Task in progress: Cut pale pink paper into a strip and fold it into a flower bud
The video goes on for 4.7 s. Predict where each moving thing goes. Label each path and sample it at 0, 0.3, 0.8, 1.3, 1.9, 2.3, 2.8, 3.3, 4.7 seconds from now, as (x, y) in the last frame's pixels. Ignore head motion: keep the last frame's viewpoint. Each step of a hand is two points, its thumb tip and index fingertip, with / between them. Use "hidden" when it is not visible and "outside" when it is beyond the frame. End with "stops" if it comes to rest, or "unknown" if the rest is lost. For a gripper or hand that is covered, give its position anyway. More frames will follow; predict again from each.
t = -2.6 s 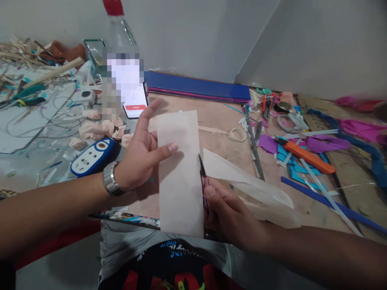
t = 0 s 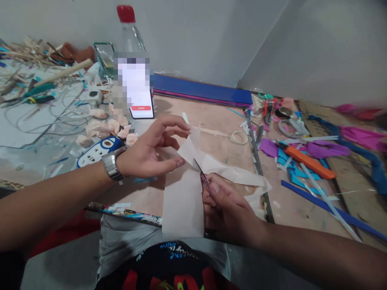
small thread snips: (204, 177) (203, 175) (205, 170) (200, 170) (204, 179) stops
long pale pink paper strip: (237, 175) (236, 174) (237, 173) (237, 173) (232, 173) (231, 174) (228, 174) stops
left hand: (182, 170)/(187, 131) (181, 167)/(189, 129) (181, 159)/(194, 141) (181, 158)/(198, 137) (177, 166)/(203, 136) (176, 166)/(201, 137) (177, 166)/(202, 138) stops
right hand: (207, 182)/(203, 190) (207, 178)/(204, 188) (206, 175)/(198, 177) (203, 178)/(195, 179) (206, 176)/(200, 191) (204, 176)/(204, 192) (202, 178)/(199, 191) (203, 178)/(204, 195) (205, 177)/(199, 193)

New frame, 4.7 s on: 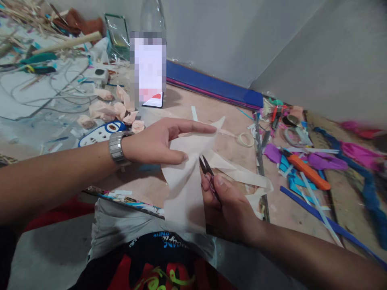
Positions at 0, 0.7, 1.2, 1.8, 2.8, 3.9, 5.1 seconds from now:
small thread snips: (209, 175) (209, 173) (208, 172) (208, 172) (208, 171) (208, 171) (196, 184)
wide pale pink paper piece: (186, 184) (185, 188) (185, 188) (184, 188) (184, 193) (182, 193) (166, 178)
long pale pink paper strip: (241, 175) (241, 176) (241, 176) (241, 176) (243, 176) (242, 176) (224, 155)
left hand: (189, 161)/(217, 132) (194, 175)/(222, 143) (193, 174)/(222, 142) (194, 175)/(223, 143) (196, 185)/(223, 151) (194, 180)/(224, 145) (185, 110)/(181, 75)
right hand: (213, 174)/(202, 189) (211, 173)/(203, 189) (211, 173)/(204, 188) (209, 173)/(204, 190) (209, 173)/(200, 186) (211, 171)/(200, 185) (179, 203)/(174, 201)

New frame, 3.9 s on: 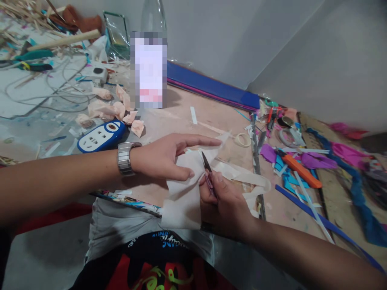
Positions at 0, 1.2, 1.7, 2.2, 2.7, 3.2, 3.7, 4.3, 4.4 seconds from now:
small thread snips: (208, 171) (196, 185) (384, 31) (224, 108) (219, 114) stops
wide pale pink paper piece: (183, 192) (168, 177) (268, 25) (220, 95) stops
long pale pink paper strip: (241, 175) (224, 155) (219, 161) (228, 158) (218, 159) (201, 165) (160, 180) (175, 158) (175, 157)
left hand: (194, 179)/(223, 145) (186, 111)/(182, 76) (175, 103)/(179, 94) (185, 114)/(183, 96) (164, 98)/(161, 100) (160, 51)/(155, 38) (167, 44)/(147, 66) (121, 71)/(111, 58) (118, 75)/(110, 64)
right hand: (211, 171)/(199, 185) (180, 202)/(174, 201) (331, 45)/(334, 27) (218, 111)/(220, 112) (219, 117)/(216, 107) (217, 132)/(212, 131) (160, 156)/(165, 160) (182, 169)/(180, 144) (190, 164)/(186, 142)

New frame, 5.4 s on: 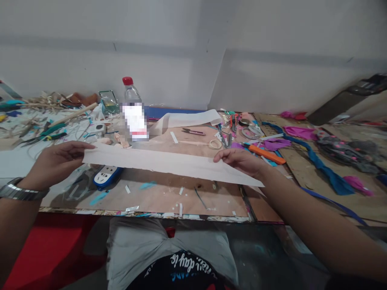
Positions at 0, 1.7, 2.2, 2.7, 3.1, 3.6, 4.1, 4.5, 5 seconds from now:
long pale pink paper strip: (171, 163) (164, 167) (161, 172) (167, 175) (169, 177) (163, 170) (158, 170) (159, 171) (160, 176)
right hand: (222, 163)/(215, 161) (214, 169)/(212, 160) (212, 180)/(208, 161) (215, 182)/(210, 159) (227, 180)/(223, 159) (216, 181)/(212, 160) (208, 168)/(204, 154) (188, 196)/(181, 172) (177, 215)/(171, 182)

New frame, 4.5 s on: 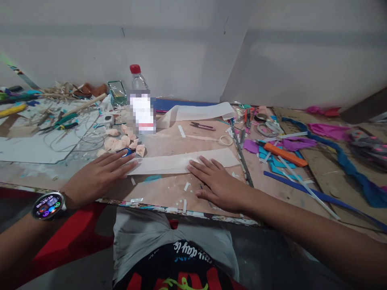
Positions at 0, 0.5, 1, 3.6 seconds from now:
long pale pink paper strip: (164, 165) (165, 171) (164, 170) (143, 173)
left hand: (119, 174)/(138, 164) (121, 177)/(144, 169) (94, 168)/(110, 159) (104, 181)/(118, 183)
right hand: (193, 193)/(187, 167) (181, 211)/(176, 177) (170, 210)/(165, 178) unknown

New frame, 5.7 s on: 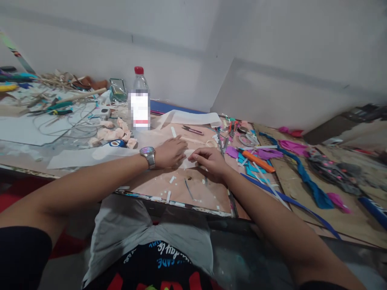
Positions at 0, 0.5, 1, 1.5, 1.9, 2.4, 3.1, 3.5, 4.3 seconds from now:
left hand: (186, 156)/(188, 153) (187, 162)/(191, 151) (188, 168)/(190, 152) stops
right hand: (191, 156)/(190, 161) (192, 154)/(192, 151) (193, 156)/(191, 150) (191, 159)/(192, 154) (193, 155)/(192, 152) (190, 158)/(191, 153) stops

